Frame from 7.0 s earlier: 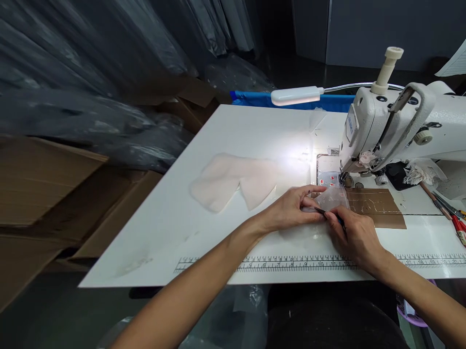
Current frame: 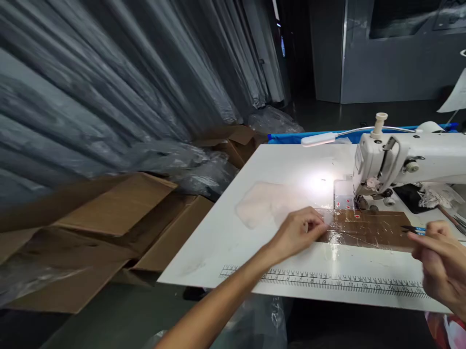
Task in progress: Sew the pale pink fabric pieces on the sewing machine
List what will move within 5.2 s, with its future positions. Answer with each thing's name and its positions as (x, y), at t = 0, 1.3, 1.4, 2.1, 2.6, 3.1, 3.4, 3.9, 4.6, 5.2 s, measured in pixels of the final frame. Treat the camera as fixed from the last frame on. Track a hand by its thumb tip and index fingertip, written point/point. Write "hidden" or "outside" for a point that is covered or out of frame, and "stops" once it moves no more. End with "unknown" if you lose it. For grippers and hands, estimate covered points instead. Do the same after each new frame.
sheer pale pink fabric piece: (333, 223) (351, 222) (352, 223) (355, 217) (356, 221) (355, 221) (350, 219) (344, 220) stops
blue thread snips: (417, 230) (431, 230) stops
left hand: (326, 225)/(324, 232) (349, 215)/(340, 209) (349, 209)/(339, 210) (335, 195)/(323, 200) (347, 223)/(351, 208) (348, 220)/(349, 206) (346, 217)/(340, 203) (340, 212)/(331, 197) (341, 213)/(331, 199) (339, 214)/(332, 201)
right hand: (422, 246)/(404, 238) (364, 223)/(363, 216) (362, 215)/(365, 215) (372, 199)/(370, 211) (368, 216)/(373, 215) (367, 218)/(371, 220) (359, 209)/(354, 209) (361, 219)/(348, 211) (366, 222)/(353, 218) (371, 232)/(355, 233)

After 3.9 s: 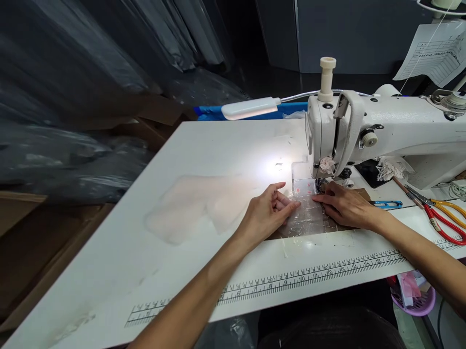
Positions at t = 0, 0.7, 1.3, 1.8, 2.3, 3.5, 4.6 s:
left hand: (298, 202)/(288, 185) (300, 203)/(290, 187) (298, 204)/(291, 188) (301, 203)/(293, 191) (309, 206)/(295, 195) (306, 203)/(294, 195) (314, 249)/(317, 245)
right hand: (324, 205)/(310, 197) (329, 206)/(315, 205) (334, 217)/(317, 221) (333, 220)/(318, 224) (333, 211)/(316, 212) (335, 220)/(318, 225) (332, 209)/(315, 207)

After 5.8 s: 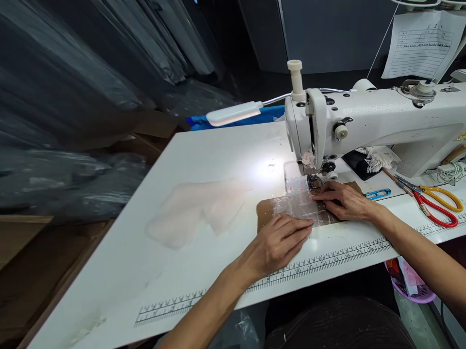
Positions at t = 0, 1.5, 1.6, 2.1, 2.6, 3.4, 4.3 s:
left hand: (305, 236)/(316, 231) (306, 234)/(313, 232) (307, 234)/(313, 233) (306, 234)/(313, 234) (307, 234)/(313, 233) (310, 202)/(309, 197) (304, 198)/(309, 185)
right hand: (326, 201)/(309, 203) (325, 203)/(309, 203) (325, 202)/(309, 202) (328, 204)/(310, 206) (328, 205)/(311, 207) (323, 209)/(311, 215) (321, 204)/(307, 202)

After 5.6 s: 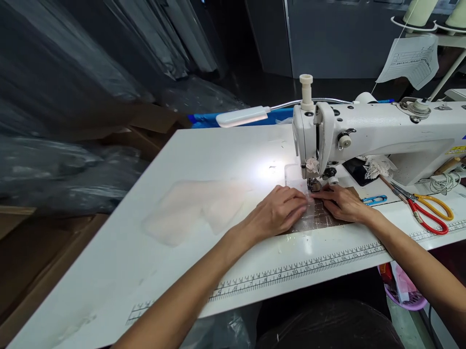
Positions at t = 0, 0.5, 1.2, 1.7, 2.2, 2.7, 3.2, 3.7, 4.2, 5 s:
left hand: (305, 209)/(310, 204) (305, 230)/(307, 231) (306, 230)/(307, 230) (308, 230)/(310, 231) (307, 231)/(310, 233) (304, 209)/(306, 207) (306, 198)/(307, 193) (306, 200)/(310, 191) (306, 200)/(310, 190) (306, 204)/(309, 203)
right hand: (323, 200)/(308, 196) (322, 203)/(308, 199) (322, 206)/(308, 205) (323, 206)/(308, 205) (323, 208)/(308, 208) (322, 214)/(307, 216) (321, 209)/(307, 209) stops

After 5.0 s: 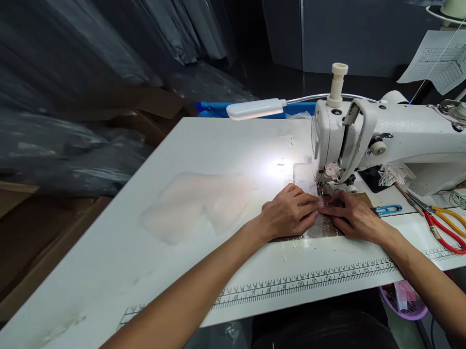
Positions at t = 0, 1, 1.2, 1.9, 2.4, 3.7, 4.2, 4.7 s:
sheer pale pink fabric piece: (315, 212) (314, 204) (309, 202) (315, 201) (315, 202) (314, 201) (312, 197) (311, 196)
left hand: (317, 209)/(319, 208) (317, 196)/(316, 192) (308, 181)/(308, 178) (313, 218)/(315, 217) (315, 211)/(317, 213) (320, 218)/(319, 222) (312, 226)/(317, 224) (312, 225)/(316, 216)
right hand: (332, 214)/(317, 212) (330, 212)/(316, 204) (333, 210)/(318, 202) (340, 200)/(327, 198) (334, 207)/(323, 203) (332, 211)/(318, 208) (330, 212)/(316, 207) (329, 208)/(315, 201)

